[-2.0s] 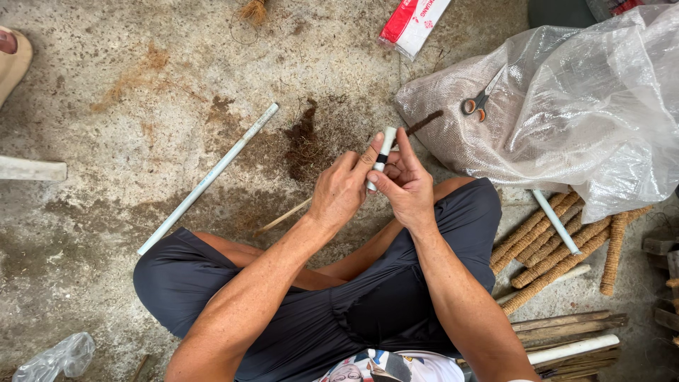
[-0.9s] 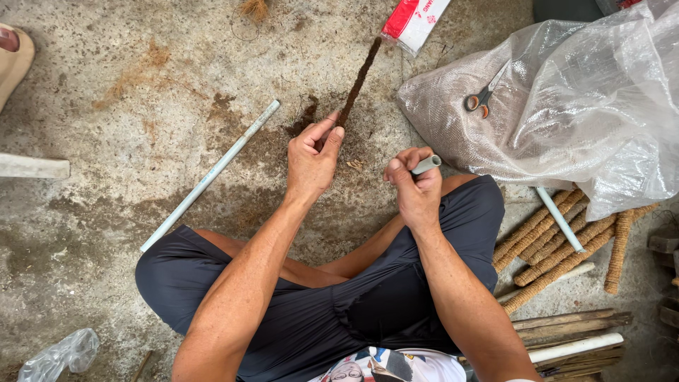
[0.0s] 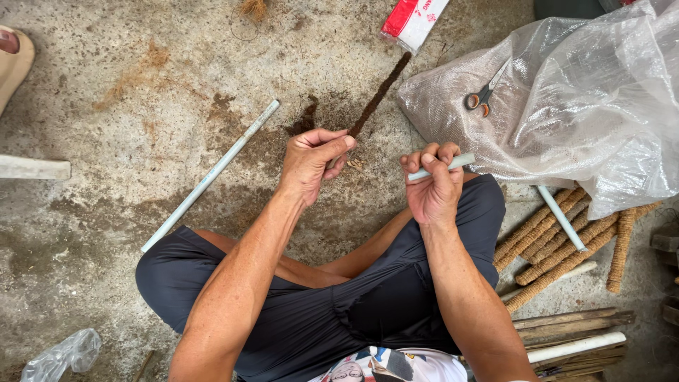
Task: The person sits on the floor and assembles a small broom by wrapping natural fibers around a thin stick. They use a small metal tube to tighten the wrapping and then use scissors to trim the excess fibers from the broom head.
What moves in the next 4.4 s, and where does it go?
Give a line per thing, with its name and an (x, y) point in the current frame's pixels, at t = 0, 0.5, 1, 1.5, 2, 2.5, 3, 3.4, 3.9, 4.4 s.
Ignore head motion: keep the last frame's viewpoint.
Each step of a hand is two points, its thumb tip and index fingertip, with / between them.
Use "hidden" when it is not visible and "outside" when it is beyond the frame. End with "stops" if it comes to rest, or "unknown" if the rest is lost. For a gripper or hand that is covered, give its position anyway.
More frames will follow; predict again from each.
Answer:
short pale tube with black tape band: (440, 167) (425, 164) (379, 183) (383, 180) (430, 177) (416, 178) (405, 172) (409, 167) (408, 162) (429, 160)
thin wooden stick with dark coated end: (349, 136) (346, 132) (350, 148) (350, 145) (327, 137) (309, 141) (314, 139) (320, 154) (331, 170) (367, 174)
left hand: (349, 141)/(350, 134) (347, 139)/(348, 122) (358, 149)/(359, 138) (355, 146)/(355, 135) (335, 128)/(336, 114) (327, 127)/(328, 114) (327, 133)/(329, 121) (330, 146)/(330, 133) (331, 155)/(333, 144) (350, 152)/(350, 141)
right hand: (426, 158)/(442, 162) (393, 164)/(402, 161) (358, 171)/(376, 196) (358, 170)/(371, 195) (436, 147)/(414, 156) (435, 151)/(425, 154) (426, 147)/(404, 140) (411, 155)/(411, 133) (395, 157)/(393, 136) (402, 148)/(396, 124)

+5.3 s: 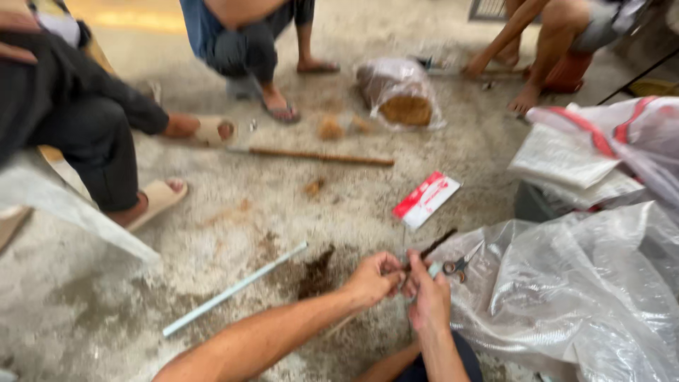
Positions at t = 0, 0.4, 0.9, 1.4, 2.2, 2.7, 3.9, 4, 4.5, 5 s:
short pale tube with black tape band: (431, 273) (408, 240) (398, 229) (391, 224) (385, 222) (401, 234) stops
thin wooden stick with dark coated end: (395, 278) (378, 264) (380, 257) (377, 255) (371, 249) (383, 253) stops
bound coconut fiber bundle: (314, 188) (314, 188) (314, 188) (323, 166) (351, 210) (391, 213) (382, 204) (377, 206) (370, 211) (377, 215)
scissors with gray and orange handles: (463, 262) (463, 262) (463, 262) (463, 262) (463, 262) (470, 243) (428, 240) (420, 240) (405, 244) (425, 244)
left hand: (404, 274)/(402, 270) (351, 226)/(343, 219) (335, 190)/(331, 173) (312, 180)/(308, 177) (333, 224)/(334, 226) (367, 228)/(369, 229) (371, 233)/(363, 216) (366, 235)/(360, 220) (359, 236)/(349, 221) (364, 244)/(359, 226)
right hand: (416, 258)/(411, 258) (398, 236)/(393, 246) (390, 243)/(389, 260) (383, 242)/(385, 256) (373, 254)/(385, 233) (464, 245)/(468, 235) (413, 254)/(405, 237) (404, 254)/(398, 240) (385, 261)/(396, 245) (396, 258)/(406, 241)

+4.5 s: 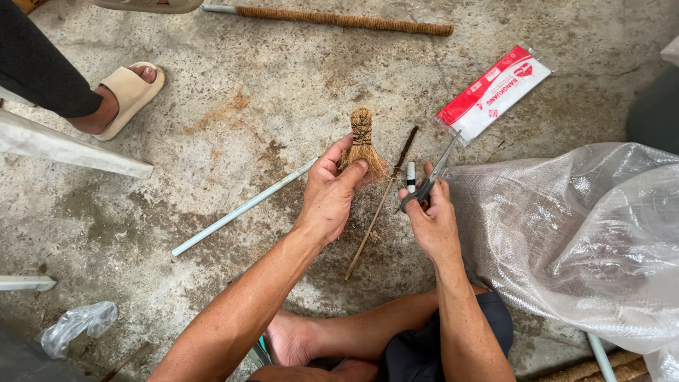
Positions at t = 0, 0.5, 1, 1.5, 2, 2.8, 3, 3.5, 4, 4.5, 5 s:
bound coconut fiber bundle: (363, 145) (374, 154) (392, 165) (379, 169) (391, 198) (382, 176) (374, 178) (384, 193) (382, 168) (373, 161) (383, 169)
scissors with gray and orange handles: (432, 178) (461, 188) (450, 206) (485, 200) (500, 199) (475, 196) (478, 196) (501, 195) (495, 202) (439, 211) (405, 242)
left hand: (363, 164)/(355, 135) (369, 175)/(369, 144) (383, 186)/(391, 156) (367, 184)/(381, 156) (389, 208)/(401, 190) (369, 176)/(369, 172) (364, 176)/(363, 174) (383, 200)/(385, 191) (371, 167)/(379, 173) (362, 161)/(369, 164) (371, 169)/(383, 168)
right hand: (403, 192)/(425, 167) (417, 193)/(439, 167) (412, 216)/(430, 209) (452, 211)/(467, 207) (469, 208)/(481, 201) (445, 200)/(458, 197) (447, 208)/(459, 202) (471, 202)/(481, 199) (453, 204)/(469, 196) (400, 226)/(431, 181) (400, 282)/(386, 226)

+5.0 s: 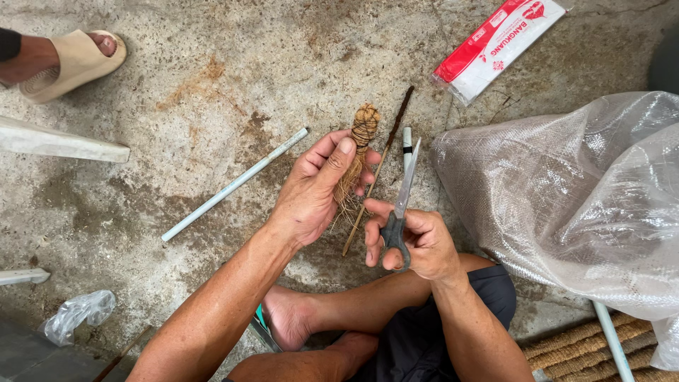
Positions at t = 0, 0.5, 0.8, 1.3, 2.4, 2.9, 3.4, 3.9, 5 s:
bound coconut fiber bundle: (359, 143) (373, 151) (374, 152) (375, 155) (374, 161) (370, 158) (370, 160) (368, 160) (380, 175)
scissors with gray and orange handles: (399, 212) (389, 227) (391, 226) (393, 225) (402, 211) (393, 224) (395, 221) (393, 226) (437, 199)
left hand: (345, 145)/(361, 140) (358, 152)/(379, 147) (361, 156)/(384, 148) (361, 157)/(378, 148) (364, 162)/(375, 148) (359, 158)/(374, 143) (361, 161)/(373, 146) (358, 160)/(373, 145) (374, 179)/(381, 165)
right hand: (389, 266)/(371, 205) (417, 288)/(355, 227) (420, 285)/(358, 229) (418, 286)/(358, 227) (419, 271)/(369, 215) (422, 280)/(361, 228) (425, 278)/(365, 226) (427, 283)/(362, 233) (459, 255)/(410, 209)

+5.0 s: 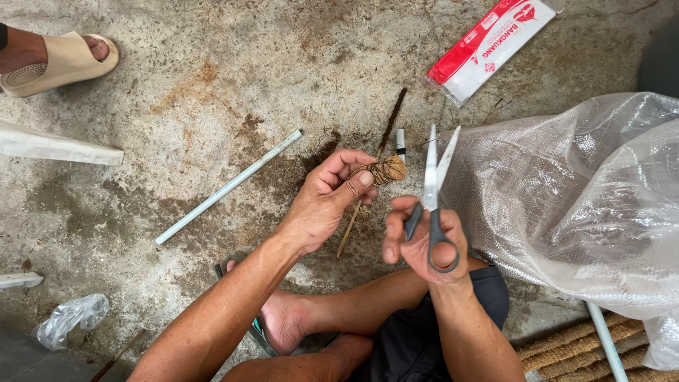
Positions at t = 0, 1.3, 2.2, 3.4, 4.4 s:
bound coconut fiber bundle: (375, 174) (163, 117) (321, 118) (365, 153) (349, 179)
scissors with gray and orange handles: (431, 197) (638, 190) (525, 154) (534, 150) (534, 150)
left hand: (369, 177)/(375, 164) (149, 123)/(163, 127) (313, 126)/(316, 109) (359, 166)/(358, 146) (342, 175)/(348, 173)
right hand: (453, 252)/(404, 207) (653, 179)/outside (500, 175)/(511, 177) (409, 176)/(456, 117) (451, 143)/(446, 142)

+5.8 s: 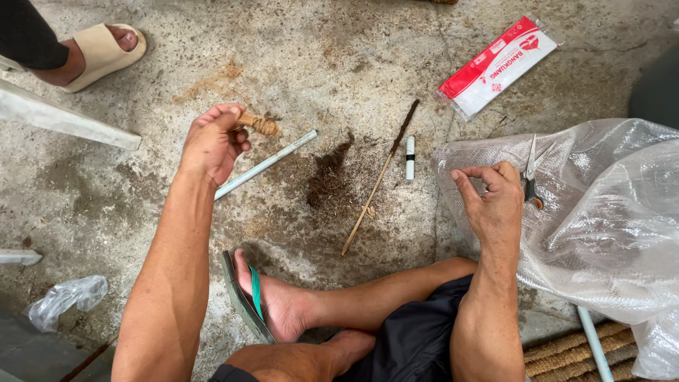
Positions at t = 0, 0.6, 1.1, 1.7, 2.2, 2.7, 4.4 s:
bound coconut fiber bundle: (246, 120) (237, 121) (253, 129) (258, 118) (231, 116) (273, 62) (389, 98)
left hand: (236, 108)/(242, 111) (229, 115)/(232, 113) (246, 120)/(250, 118) (241, 112)/(245, 107) (219, 115)/(222, 109) (253, 46)/(261, 37) (368, 102)/(376, 94)
right hand: (452, 177)/(463, 170) outside outside outside outside outside unknown

